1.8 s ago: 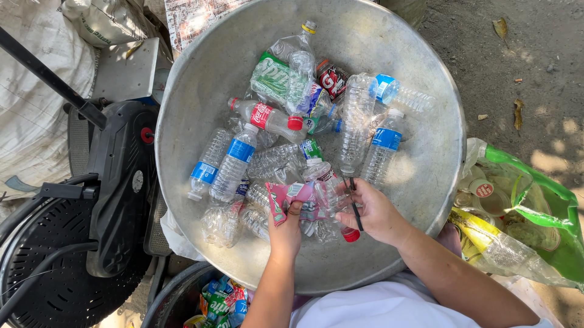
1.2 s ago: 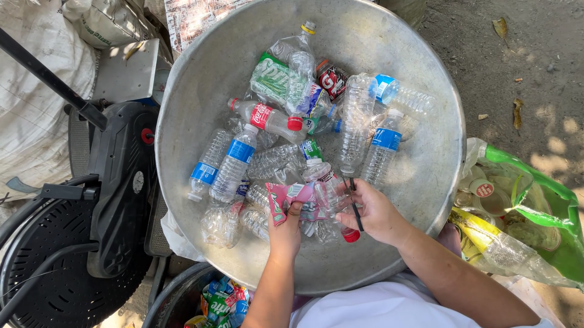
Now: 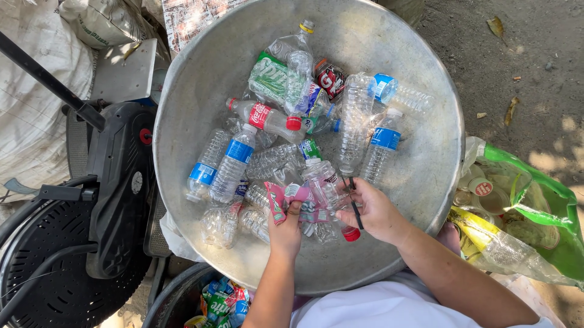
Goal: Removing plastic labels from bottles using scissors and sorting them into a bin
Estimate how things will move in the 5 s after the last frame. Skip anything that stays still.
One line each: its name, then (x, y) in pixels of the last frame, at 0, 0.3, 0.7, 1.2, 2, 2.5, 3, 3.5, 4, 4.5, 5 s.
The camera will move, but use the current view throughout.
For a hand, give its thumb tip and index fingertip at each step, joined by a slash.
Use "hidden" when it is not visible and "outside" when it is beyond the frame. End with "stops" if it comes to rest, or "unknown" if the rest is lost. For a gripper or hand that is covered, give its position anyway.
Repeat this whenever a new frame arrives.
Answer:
black-handled scissors: (352, 198) (352, 198) (352, 198) (353, 198) (354, 197) (355, 196) (355, 195) (354, 195) (356, 194) (356, 191) (386, 209)
clear plastic bottle with red cap: (330, 193) (330, 194) (330, 194) (330, 194) (331, 193) (331, 191) (331, 191) (332, 190) (333, 190) (337, 187) (341, 208)
left hand: (298, 199)/(291, 194) (297, 202)/(289, 195) (296, 203)/(287, 194) (294, 206)/(284, 195) (296, 207)/(285, 195) (296, 205)/(283, 193) (295, 205)/(283, 192) (296, 206)/(283, 193) (295, 205)/(283, 192) (298, 206)/(283, 193) (288, 201)/(279, 194)
right hand: (336, 216)/(338, 187) (336, 216)/(338, 187) (336, 216)/(338, 187) (337, 216)/(338, 187) (340, 215)/(341, 185) (342, 214)/(341, 184) (341, 213)/(342, 182) (342, 214)/(342, 183) (343, 213)/(343, 182) (345, 211)/(350, 180) (355, 219)/(366, 188)

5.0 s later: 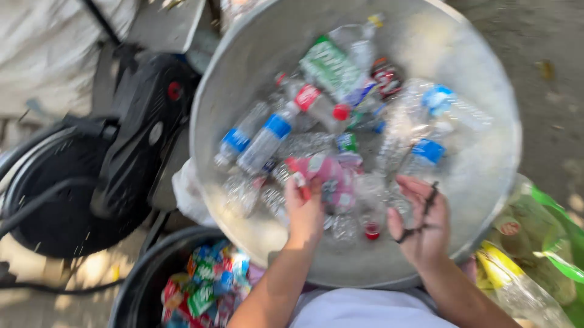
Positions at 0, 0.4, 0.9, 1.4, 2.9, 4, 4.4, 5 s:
black-handled scissors: (425, 211) (420, 172) (407, 133) (330, 128) outside (195, 284) (409, 197) (509, 194)
pink plastic label: (323, 177) (350, 152) (346, 124) (263, 157) outside hidden hidden hidden
large round metal basin: (355, 137) (355, 137) (355, 137) (355, 137) (355, 137) (355, 137) (349, 155) (367, 162)
left hand: (319, 182)/(311, 173) (339, 171)/(331, 149) (320, 154)/(311, 127) (233, 196)/(232, 179) outside (201, 315)/(196, 300) (247, 261)/(223, 241) (264, 258)/(231, 240)
right hand: (388, 214)/(409, 186) (388, 197)/(394, 167) (378, 140)/(397, 117) (307, 157)/(313, 125) outside/(217, 320) (195, 317)/(195, 287) (393, 202)/(383, 185) (472, 196)/(496, 171)

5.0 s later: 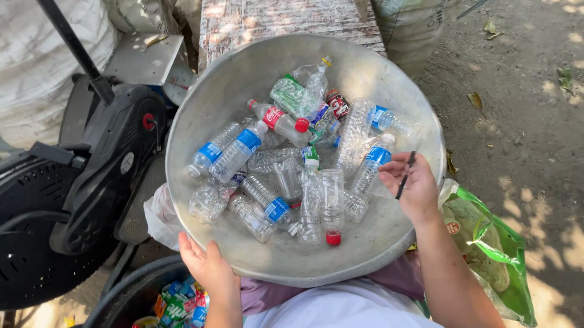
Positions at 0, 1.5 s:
black-handled scissors: (406, 173) (346, 206)
large round metal basin: (306, 160) (325, 160)
left hand: (214, 246)/(182, 232) (262, 236)/(254, 209)
right hand: (383, 178)/(396, 157) (343, 230)/(337, 200)

